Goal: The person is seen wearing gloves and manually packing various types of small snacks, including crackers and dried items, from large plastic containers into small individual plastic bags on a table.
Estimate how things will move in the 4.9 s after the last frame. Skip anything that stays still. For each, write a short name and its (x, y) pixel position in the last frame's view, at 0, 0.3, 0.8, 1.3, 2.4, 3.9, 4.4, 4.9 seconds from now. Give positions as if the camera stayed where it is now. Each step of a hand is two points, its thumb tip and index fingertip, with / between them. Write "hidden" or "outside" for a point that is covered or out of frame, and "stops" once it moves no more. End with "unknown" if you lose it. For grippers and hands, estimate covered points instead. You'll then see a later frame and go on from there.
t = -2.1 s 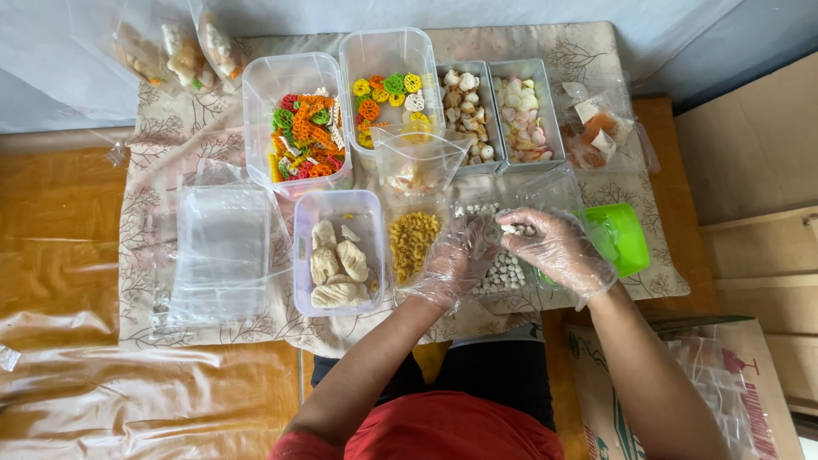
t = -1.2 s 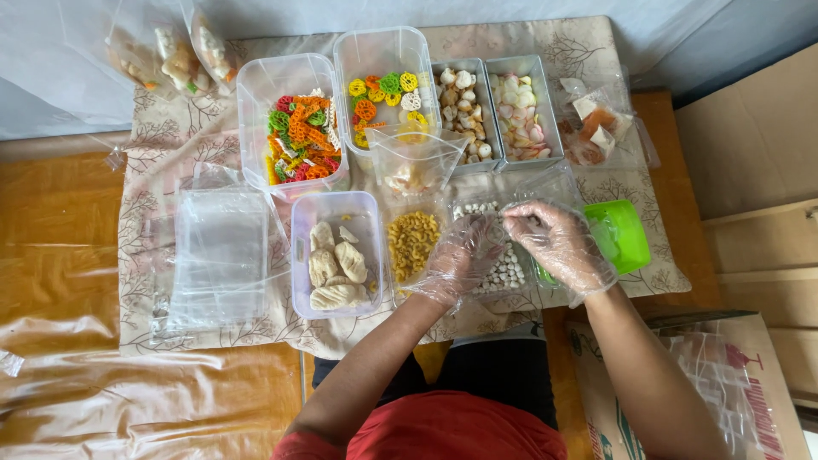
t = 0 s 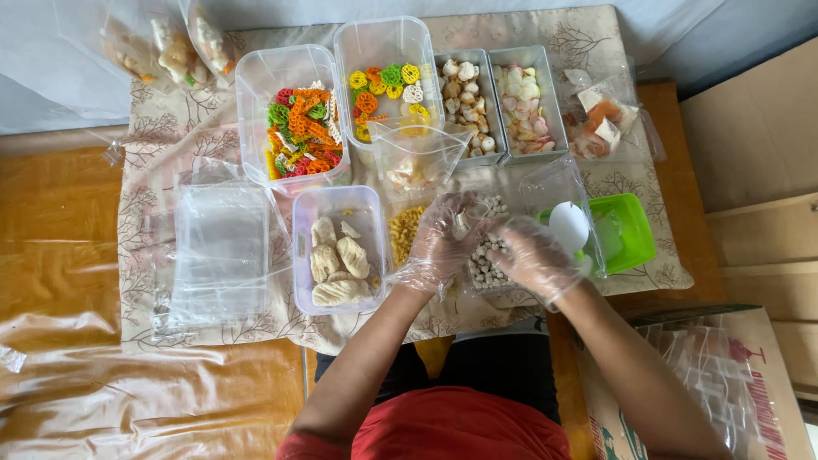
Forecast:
small clear bag of white snack balls: (461, 225) (469, 230) (471, 232) (478, 232) (484, 229) (466, 225) (485, 229) (487, 230)
clear clamshell lid with round white label: (564, 220) (560, 220) (561, 223) (553, 201) (551, 197) (564, 223) (549, 192) (546, 191)
left hand: (495, 222)/(480, 198) (497, 234)/(455, 180) (511, 240)/(481, 212) (501, 248)/(492, 214) (521, 239)/(503, 209) (493, 231)/(466, 194) (495, 238)/(492, 219) (496, 234)/(497, 219)
right hand: (485, 245)/(481, 225) (480, 258)/(478, 240) (494, 232)/(490, 239) (511, 233)/(515, 209) (507, 229)/(517, 208) (474, 250)/(481, 244) (504, 216)/(507, 198) (501, 223)/(499, 204)

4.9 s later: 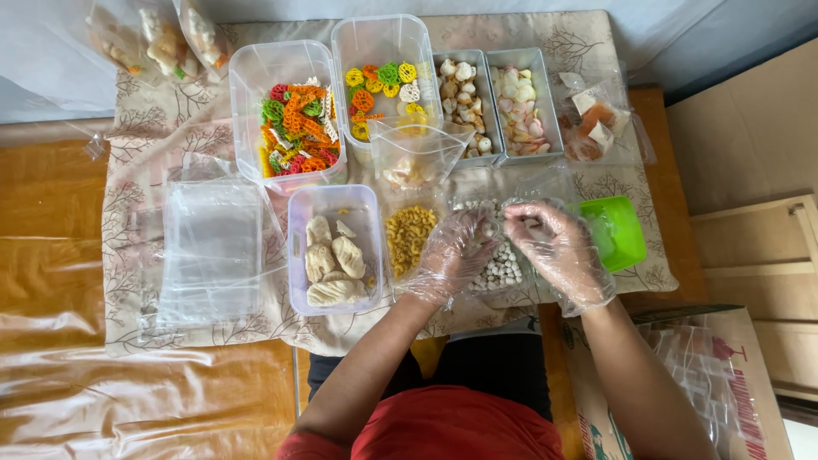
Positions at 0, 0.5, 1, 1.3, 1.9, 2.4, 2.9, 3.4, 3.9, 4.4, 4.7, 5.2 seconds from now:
small clear bag of white snack balls: (483, 231) (485, 229) (486, 228) (488, 226) (482, 235) (474, 246) (464, 243) (467, 242) (435, 232) (447, 240) (462, 246) (473, 252)
clear clamshell lid with round white label: (550, 195) (547, 194) (549, 196) (550, 196) (556, 209) (560, 219) (558, 228) stops
left hand: (492, 235)/(493, 221) (489, 231)/(492, 222) (492, 229)/(495, 223) (502, 218)/(492, 196) (497, 243)/(478, 200) (498, 259)/(487, 230) (493, 251)/(465, 211) (488, 250)/(472, 220) (460, 237)/(439, 206) (472, 248)/(455, 217) (477, 252)/(469, 218) (496, 253)/(489, 227)
right hand: (504, 226)/(502, 207) (507, 223)/(496, 208) (491, 231)/(494, 214) (495, 225)/(496, 219) (494, 235)/(495, 228) (495, 248)/(493, 240) (480, 233)/(480, 220) (477, 230)/(477, 217) (484, 239)/(483, 225) (478, 247)/(485, 239) (492, 236)/(500, 232) (475, 256)/(475, 250)

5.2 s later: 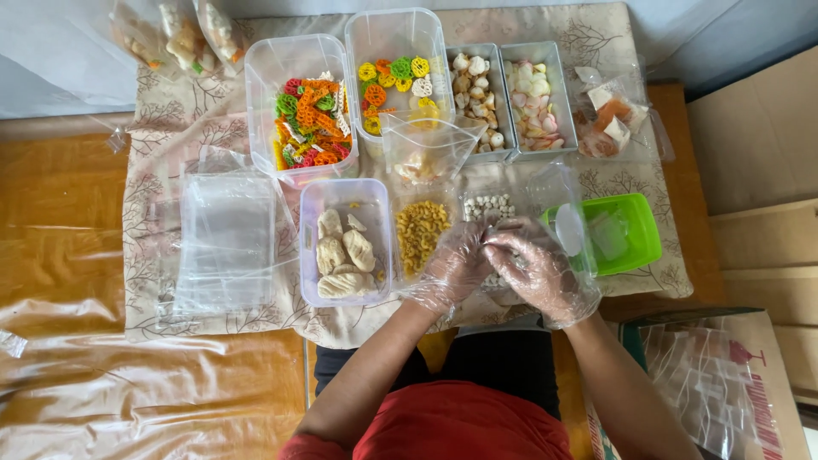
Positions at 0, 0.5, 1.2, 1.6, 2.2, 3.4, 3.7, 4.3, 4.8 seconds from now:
small clear bag of white snack balls: (482, 244) (472, 254) (474, 261) (456, 267) (462, 119) hidden hidden (442, 148) (456, 143)
large clear zip bag with snacks: (426, 149) (426, 149) (426, 149) (426, 149) (426, 149) (426, 149) (426, 149) (439, 129) (449, 114)
clear clamshell lid with round white label: (566, 222) (563, 221) (555, 220) (532, 215) (502, 239) stops
left hand: (506, 246)/(499, 220) (493, 262)/(483, 231) (472, 248)/(468, 242) (451, 261)/(444, 257) (402, 161)/(402, 129) (409, 153)/(405, 127) (388, 153)/(381, 125) (390, 135)/(392, 133) (396, 147)/(405, 143)
right hand: (484, 248)/(484, 242) (474, 256)/(473, 252) (485, 251)/(488, 233) (468, 266)/(471, 261) (484, 124)/(490, 121) (550, 185)/(553, 167) (548, 193)/(551, 177) (484, 134)/(486, 124) (491, 148)/(491, 138)

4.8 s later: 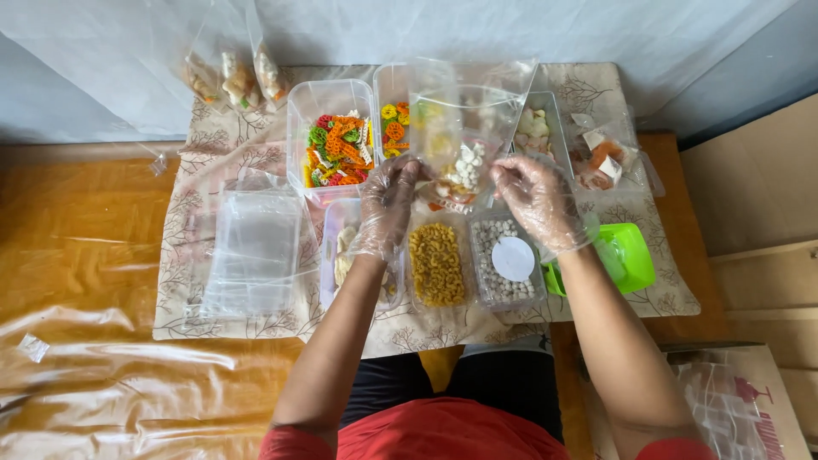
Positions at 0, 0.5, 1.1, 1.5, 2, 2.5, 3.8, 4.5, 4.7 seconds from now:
small clear bag of white snack balls: (467, 165) (451, 167) (445, 177) (440, 184) (436, 192) stops
large clear zip bag with snacks: (461, 138) (446, 146) (434, 181) (432, 180) (440, 176) stops
left hand: (417, 163)/(425, 160) (416, 165)/(416, 162) (407, 170)/(406, 166) (410, 178)/(409, 178) (379, 271)/(383, 263) (388, 289)/(385, 286) (403, 303)/(384, 277) (352, 265)/(340, 249) (336, 260)/(323, 242)
right hand: (496, 167)/(496, 158) (483, 171)/(484, 162) (468, 178)/(469, 171) (465, 181)/(469, 167) (591, 256)/(597, 242) (557, 291)/(559, 280) (496, 294)/(517, 261) (598, 241)/(605, 228) (621, 212)/(627, 205)

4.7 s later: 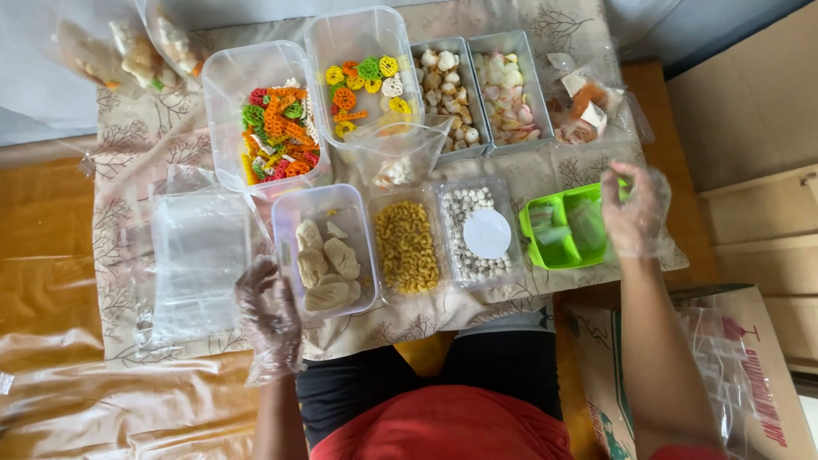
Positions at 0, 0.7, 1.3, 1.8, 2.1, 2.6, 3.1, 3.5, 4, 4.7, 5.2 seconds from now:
orange and white seasoning sachets: (589, 105) (593, 105) (595, 106) (596, 104) (592, 105) (587, 101) (593, 102) (615, 110) (478, 219) (420, 275) (430, 268)
left hand: (284, 276)/(264, 257) (266, 276)/(280, 275) (274, 275)/(284, 283) (277, 274)/(282, 276) (280, 278)/(285, 280) (281, 272)/(285, 279) (277, 278)/(281, 282) (259, 281)/(267, 276) (303, 304)/(265, 280) (410, 255)/(404, 253) (416, 256)/(413, 258)
right hand: (607, 174)/(613, 166) (625, 113)/(624, 108) (631, 110)/(639, 98) (637, 111)/(633, 101) (610, 124)/(601, 122) (566, 121)/(583, 115) (616, 102)/(616, 110) (635, 101)/(634, 108) (493, 192)/(489, 193) (451, 246)/(437, 241) (450, 243)/(454, 227)

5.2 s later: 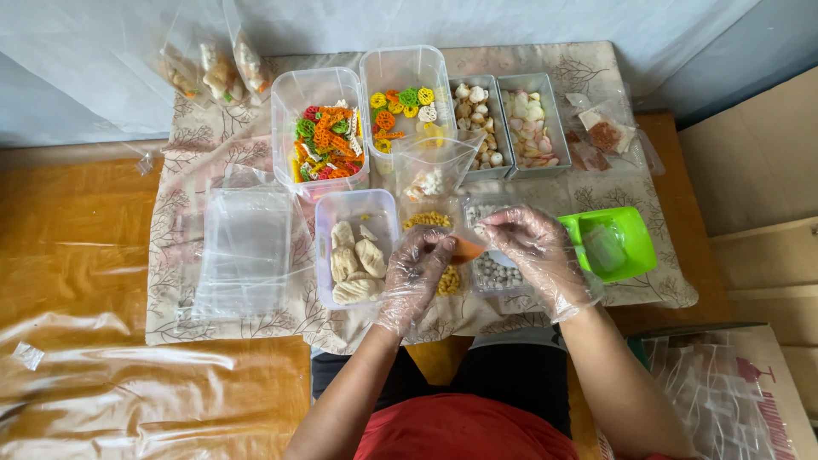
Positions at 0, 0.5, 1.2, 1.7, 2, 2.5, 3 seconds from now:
orange and white seasoning sachets: (467, 248) (474, 251) (474, 248) (471, 259) (474, 239) (504, 151) (451, 122)
left hand: (453, 240)/(450, 243) (459, 236)/(457, 240) (461, 243)/(455, 228) (464, 255)/(457, 252) (449, 237)/(444, 229) (415, 165)/(419, 140) (416, 161)/(423, 145)
right hand: (484, 230)/(488, 218) (493, 233)/(490, 216) (493, 235)/(499, 218) (474, 253)/(475, 240) (486, 232)/(484, 223) (525, 152)/(527, 137) (469, 122)/(472, 117)

